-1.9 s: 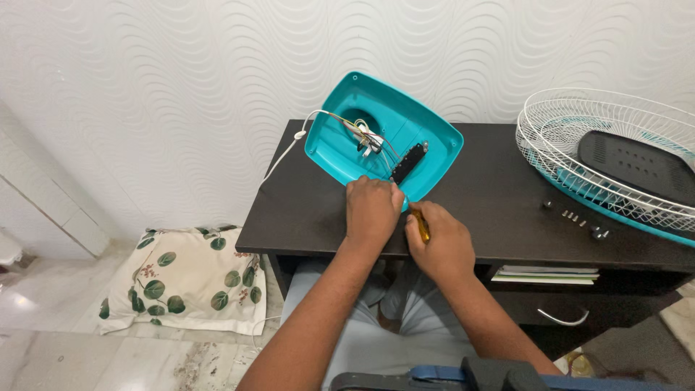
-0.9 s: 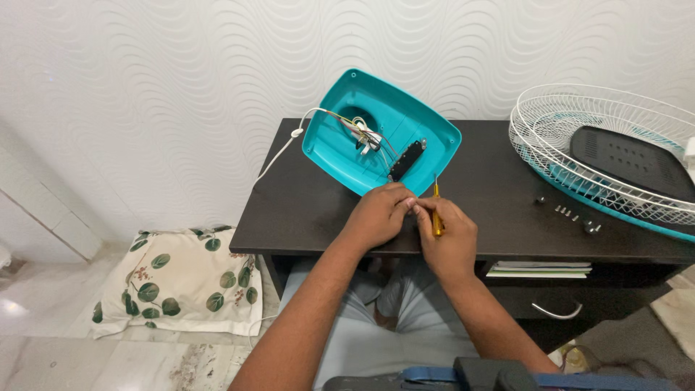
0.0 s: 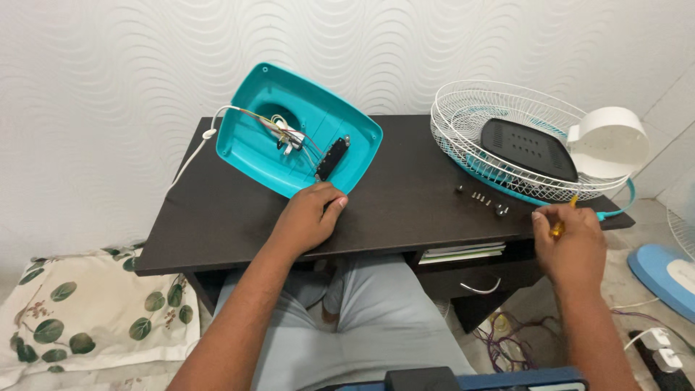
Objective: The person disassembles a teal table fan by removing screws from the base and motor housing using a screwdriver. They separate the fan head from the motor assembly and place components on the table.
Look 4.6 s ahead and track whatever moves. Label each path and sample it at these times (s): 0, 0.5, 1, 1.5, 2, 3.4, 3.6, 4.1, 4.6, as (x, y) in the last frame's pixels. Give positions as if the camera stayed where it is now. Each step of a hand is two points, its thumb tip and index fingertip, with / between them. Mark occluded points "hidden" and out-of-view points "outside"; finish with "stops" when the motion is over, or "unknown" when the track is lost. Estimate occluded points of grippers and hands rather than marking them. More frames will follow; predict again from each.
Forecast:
teal fan base: (300, 135) (299, 134) (301, 134) (299, 133) (301, 147) (321, 146) (320, 143) stops
yellow-handled screwdriver: (564, 217) (540, 216) (536, 215) (542, 222) (491, 171) (384, 170) (390, 168) (407, 168) (388, 189)
left hand: (344, 199)/(343, 200) (344, 199)/(342, 201) (345, 200)/(344, 200) (341, 200)/(341, 200) (324, 189)/(323, 191) (293, 163)/(302, 147) (298, 172)/(298, 154) (297, 170)/(288, 157) (295, 170)/(290, 158)
right hand: (533, 215)/(542, 216) (518, 216)/(523, 215) (512, 214)/(518, 213) (520, 220)/(525, 214) (463, 172)/(462, 165) (374, 178)/(375, 187) (369, 175)/(376, 179) (390, 156)/(390, 169) (386, 185)/(373, 180)

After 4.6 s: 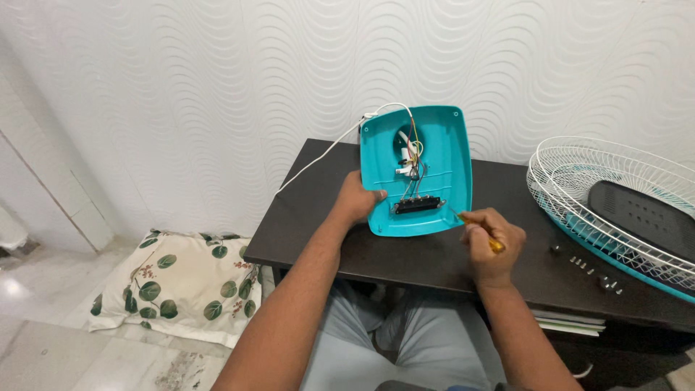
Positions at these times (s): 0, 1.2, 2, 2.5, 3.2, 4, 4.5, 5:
right hand: (476, 226)/(463, 218) (481, 221)/(465, 219) (484, 217)/(470, 217) (469, 221)/(463, 215) (474, 221)/(465, 216) (473, 217)/(471, 204) (472, 219)/(470, 215) (473, 218)/(468, 215)

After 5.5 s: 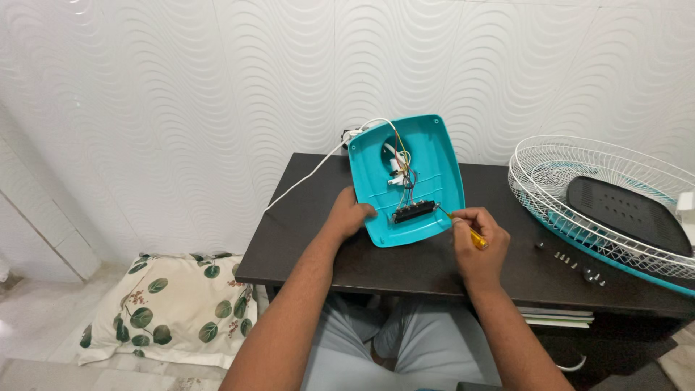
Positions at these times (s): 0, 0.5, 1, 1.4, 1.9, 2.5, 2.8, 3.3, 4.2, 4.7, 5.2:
yellow-handled screwdriver: (465, 229) (464, 230) (453, 238) (458, 232) (455, 234) (463, 233) (460, 233) stops
right hand: (460, 219)/(455, 216) (453, 214)/(451, 229) (440, 227)/(449, 228) (440, 220)/(456, 222) (445, 232)/(443, 221) (458, 225)/(457, 227) (450, 226)/(454, 223) stops

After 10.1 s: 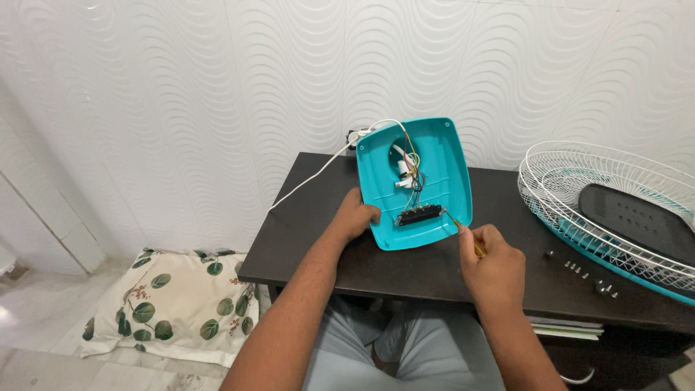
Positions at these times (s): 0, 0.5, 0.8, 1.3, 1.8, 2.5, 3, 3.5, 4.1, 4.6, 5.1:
yellow-handled screwdriver: (468, 237) (466, 237) (469, 238) (472, 234) (472, 214) (452, 218) (448, 218) stops
right hand: (461, 226)/(470, 237) (455, 230)/(468, 226) (457, 233)/(466, 227) (465, 231)/(469, 223) (460, 220)/(468, 210) (441, 212)/(449, 214) (443, 213)/(453, 207) (442, 220)/(448, 213) stops

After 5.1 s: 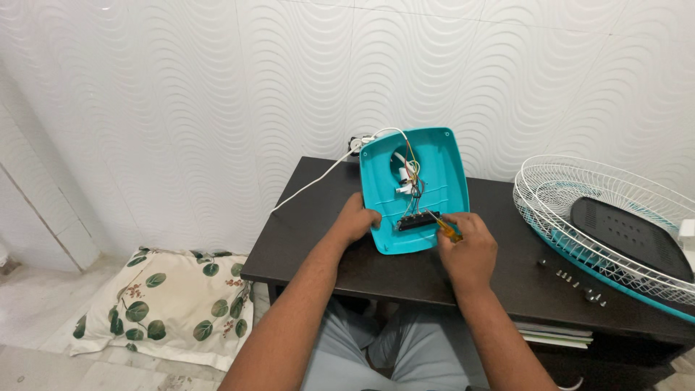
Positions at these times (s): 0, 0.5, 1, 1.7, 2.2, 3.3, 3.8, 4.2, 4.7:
yellow-handled screwdriver: (445, 227) (453, 227) (500, 270) (640, 318) (626, 314) (616, 311) (618, 313) (624, 318) (539, 291)
right hand: (443, 228)/(446, 216) (447, 225)/(454, 220) (487, 261)/(494, 256) (617, 312)/(624, 310) (600, 309)/(610, 307) (600, 306)/(612, 307) (598, 308)/(611, 302) (600, 309)/(618, 301) (521, 282)/(527, 281)

